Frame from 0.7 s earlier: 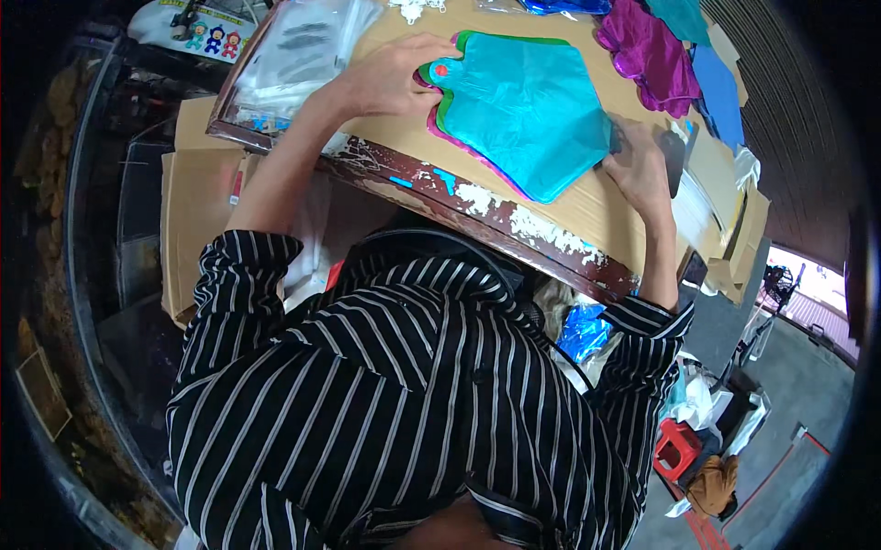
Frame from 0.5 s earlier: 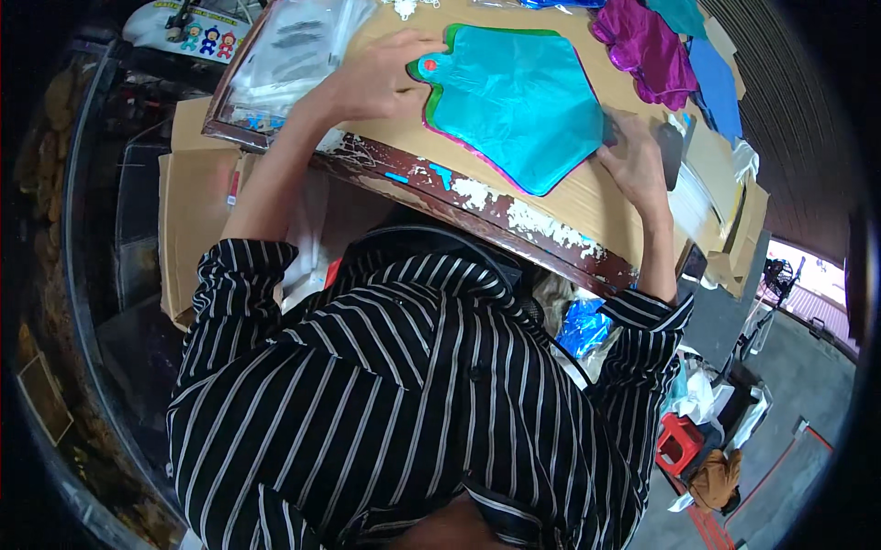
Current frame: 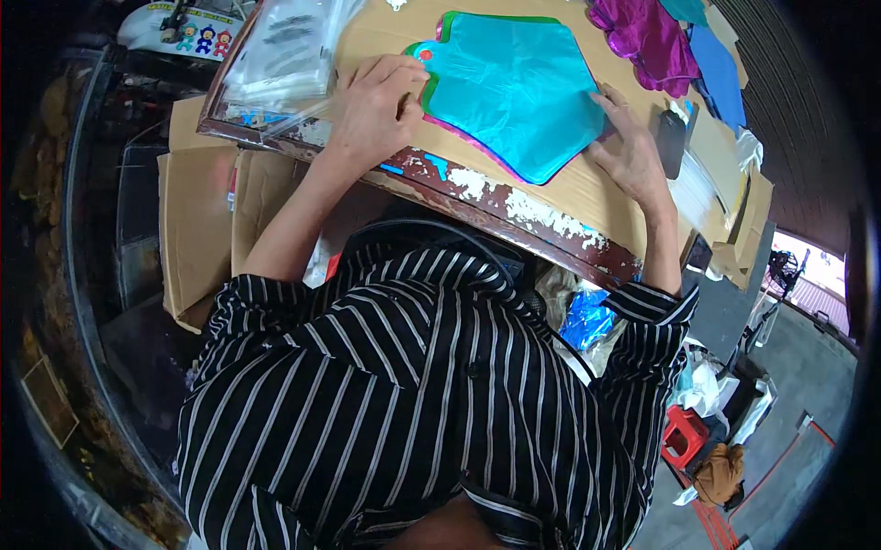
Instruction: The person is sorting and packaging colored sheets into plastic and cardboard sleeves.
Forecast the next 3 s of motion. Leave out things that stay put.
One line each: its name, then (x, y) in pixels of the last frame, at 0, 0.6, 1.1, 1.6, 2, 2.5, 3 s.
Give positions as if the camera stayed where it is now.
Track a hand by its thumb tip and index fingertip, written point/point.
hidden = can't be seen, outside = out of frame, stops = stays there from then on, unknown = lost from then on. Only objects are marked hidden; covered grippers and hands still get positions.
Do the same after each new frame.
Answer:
left hand: (406, 97)/(421, 77) (409, 98)/(419, 80) (411, 97)/(422, 82) (403, 92)/(410, 77) (409, 101)/(417, 82) (479, 155)/(485, 143) (476, 155)/(477, 146)
right hand: (595, 141)/(596, 96) (583, 136)/(576, 89) (568, 148)/(541, 85) (581, 163)/(558, 124) (569, 156)/(553, 124) (618, 71)/(609, 61) (592, 93)/(597, 94)

